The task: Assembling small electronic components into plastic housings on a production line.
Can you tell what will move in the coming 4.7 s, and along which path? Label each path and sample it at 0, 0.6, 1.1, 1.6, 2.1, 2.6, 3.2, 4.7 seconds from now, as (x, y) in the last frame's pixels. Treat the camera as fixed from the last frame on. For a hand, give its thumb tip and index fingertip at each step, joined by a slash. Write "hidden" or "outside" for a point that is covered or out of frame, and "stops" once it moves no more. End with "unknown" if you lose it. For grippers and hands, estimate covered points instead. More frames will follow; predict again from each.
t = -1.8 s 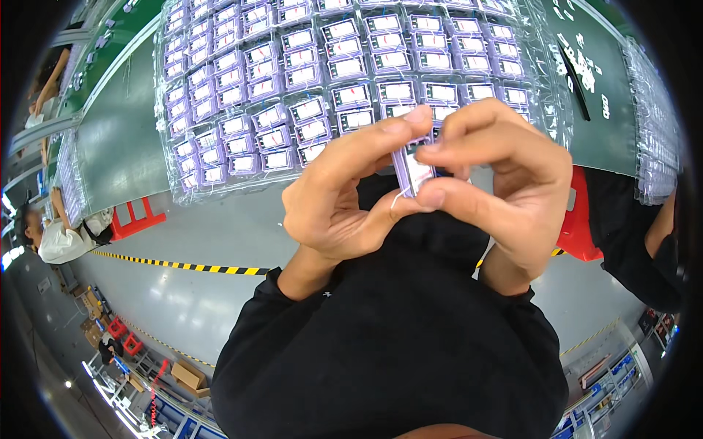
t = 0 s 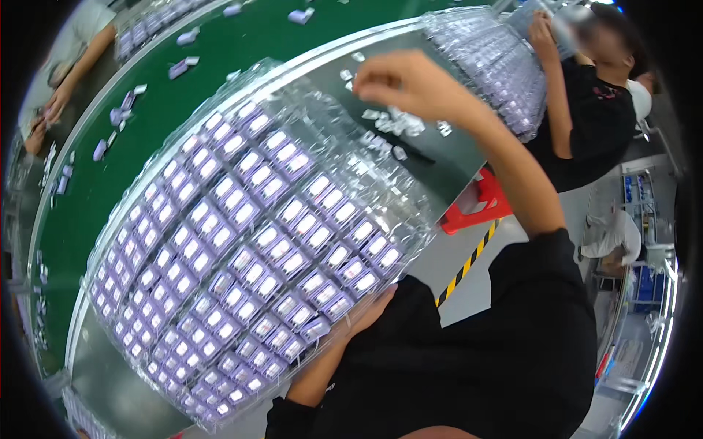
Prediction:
black tweezers: (409, 149) (362, 63) (381, 101) (411, 172) (449, 255) (485, 367) hidden (139, 391)
purple plastic housing with battery and wires: (299, 16) (299, 16) (269, 29) (382, 153) (382, 348) outside (292, 437) (203, 422)
left hand: (391, 289)/(385, 274) (387, 288)/(384, 270) (378, 280)/(382, 261) (405, 327)/(413, 301) (376, 331)/(349, 307) (362, 318)/(341, 270) (335, 300)/(309, 252) (225, 381)/(196, 277)
right hand: (365, 91)/(362, 86) (377, 70)/(368, 70) (268, 34)/(271, 26) (354, 173)/(356, 140) (395, 323)/(385, 324) (405, 295)/(393, 310) unknown

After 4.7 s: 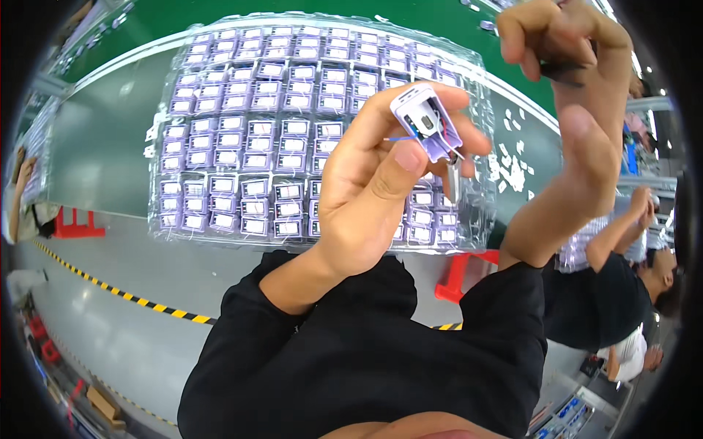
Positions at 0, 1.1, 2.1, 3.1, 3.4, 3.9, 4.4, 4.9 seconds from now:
black tweezers: (560, 72) (461, 114) (422, 105) (410, 101) (401, 98) (412, 98) (413, 96) (424, 105)
purple plastic housing with battery and wires: (425, 121) (416, 109) (386, 94) (376, 88) (368, 87) (375, 90) (391, 94) (381, 93)
left hand: (407, 143)/(448, 88) (416, 144)/(418, 75) (370, 125)/(393, 66) (357, 111)/(387, 65) (355, 108)/(375, 63) (366, 112)/(381, 64) (370, 117)/(389, 130) (379, 123)/(376, 68)
right hand: (577, 90)/(561, 13) (485, 132)/(470, 103) (424, 119)/(417, 87) (389, 120)/(395, 87) (380, 125)/(388, 89) (378, 140)/(392, 103) (376, 153)/(396, 121) (342, 191)/(365, 161)

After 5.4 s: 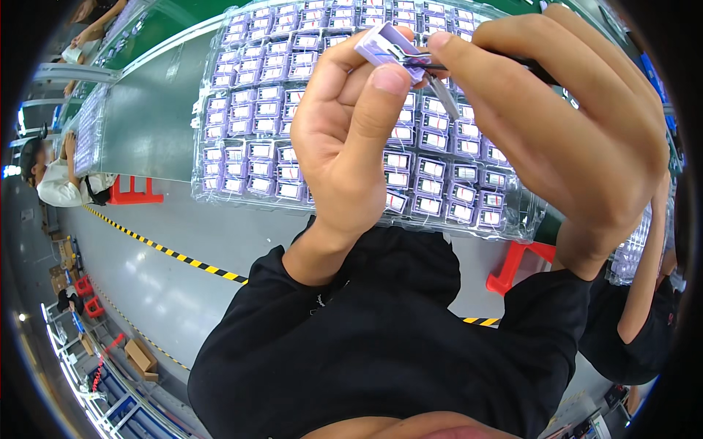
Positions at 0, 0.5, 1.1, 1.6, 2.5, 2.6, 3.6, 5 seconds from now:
black tweezers: (483, 60) (484, 64) (481, 71) (439, 256) (406, 331) (411, 332) (447, 312) (479, 188)
purple plastic housing with battery and wires: (391, 52) (392, 56) (377, 64) (373, 67) (500, 306) (503, 306) (508, 295) (423, 155)
left hand: (386, 78)/(389, 29) (397, 87)/(379, 32) (368, 98)/(372, 39) (344, 74)/(393, 45) (483, 332)/(517, 286) (485, 332)/(517, 286) (510, 308)/(522, 278) (398, 160)/(460, 147)
right hand: (308, 171)/(320, 148) (282, 182)/(287, 172) (194, 221)/(179, 231) (470, 99)/(497, 95) (391, 333)/(389, 343) (397, 331)/(394, 341) (438, 305)/(428, 315) (504, 217)/(485, 172)

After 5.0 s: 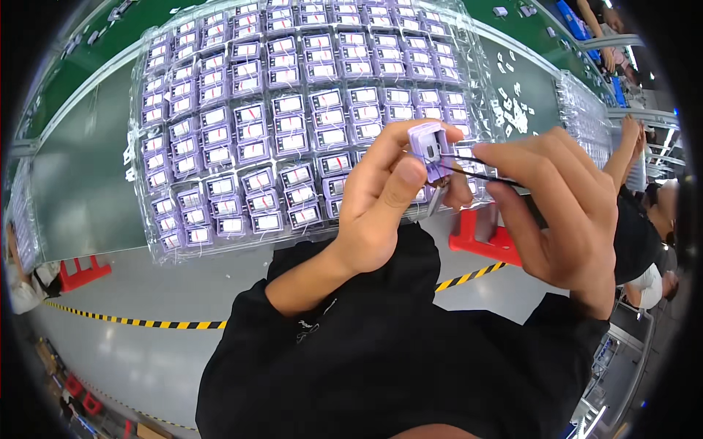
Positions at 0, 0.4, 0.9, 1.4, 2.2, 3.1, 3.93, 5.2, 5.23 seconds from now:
black tweezers: (489, 171) (469, 180) (473, 181) (501, 176) (480, 176) (575, 135) (487, 184) (500, 191) (499, 193)
left hand: (418, 161)/(457, 135) (423, 172)/(439, 125) (442, 188)/(434, 136) (430, 175)/(427, 131) (431, 180)/(422, 131) (429, 170)/(432, 140) (446, 176)/(437, 133) (433, 169)/(412, 139) (432, 168)/(411, 138)
right hand: (511, 191)/(498, 158) (507, 204)/(504, 172) (505, 213)/(496, 181) (509, 199)/(498, 162) (503, 186)/(497, 160) (560, 121)/(568, 112) (462, 177)/(464, 156) (457, 175)/(477, 157) (455, 175)/(476, 157)

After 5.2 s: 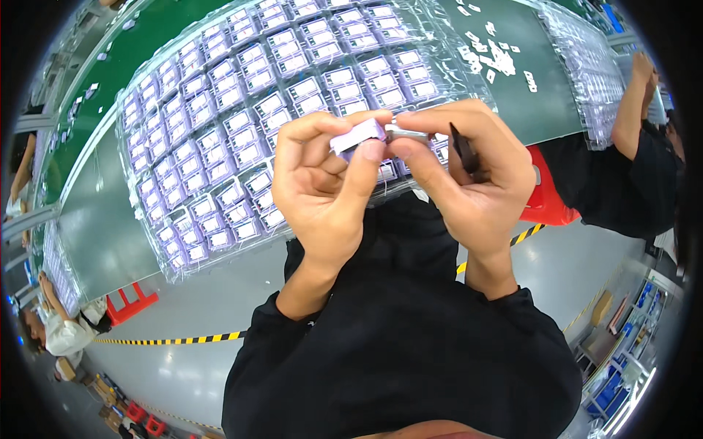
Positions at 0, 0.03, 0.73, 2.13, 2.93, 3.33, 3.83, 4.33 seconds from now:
black tweezers: (464, 149) (463, 151) (434, 245) (408, 160) (504, 111) (540, 95) outside outside
purple plastic housing with battery and wires: (359, 139) (359, 141) (346, 154) (343, 118) (432, 139) (492, 73) outside outside
left hand: (374, 146)/(339, 121) (372, 145)/(337, 121) (362, 154)/(322, 139) (320, 134)/(314, 98) (427, 177)/(399, 109) (441, 211)/(400, 142) (443, 232)/(443, 205) (421, 191)/(418, 157)
right hand: (406, 144)/(417, 117) (404, 144)/(416, 117) (381, 197)/(391, 165) (356, 155)/(363, 133) (459, 142)/(448, 104) (499, 73)/(489, 53) outside outside

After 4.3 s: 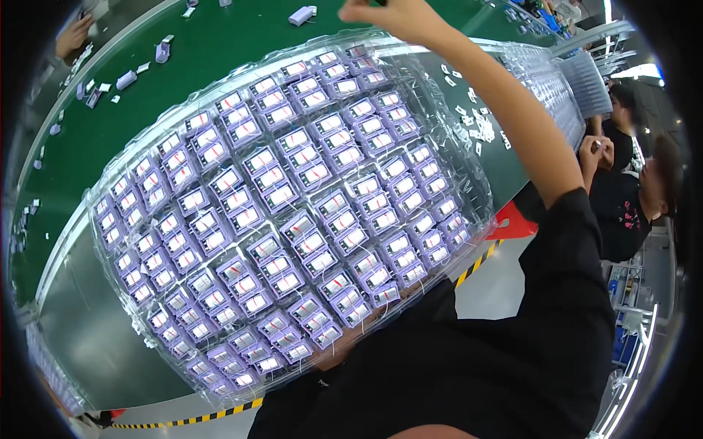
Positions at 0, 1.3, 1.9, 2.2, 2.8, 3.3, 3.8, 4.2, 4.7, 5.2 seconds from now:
black tweezers: (380, 3) (505, 246) (473, 284) (488, 255) (526, 228) (493, 242) (487, 232) (482, 229) (476, 225) (488, 227)
purple plastic housing with battery and wires: hidden (491, 264) (449, 307) (424, 275) (456, 227) (456, 221) (455, 219) (453, 223) (451, 223) (452, 217)
left hand: (413, 250)/(407, 222) (454, 308)/(438, 296) (459, 324)/(435, 284) (415, 287)/(415, 246) (436, 233)/(467, 200) (446, 231)/(457, 195) (445, 226)/(457, 196) (441, 228)/(459, 200) (442, 231)/(456, 202) (436, 227)/(447, 193)
right hand: (349, 19)/(353, 14) (508, 258)/(480, 274) (472, 302)/(450, 319) (488, 268)/(459, 266) (532, 226)/(541, 219) (511, 237)/(512, 237) (514, 226)/(519, 220) (505, 220)/(516, 216) (495, 221)/(509, 215) (507, 222)/(522, 214)

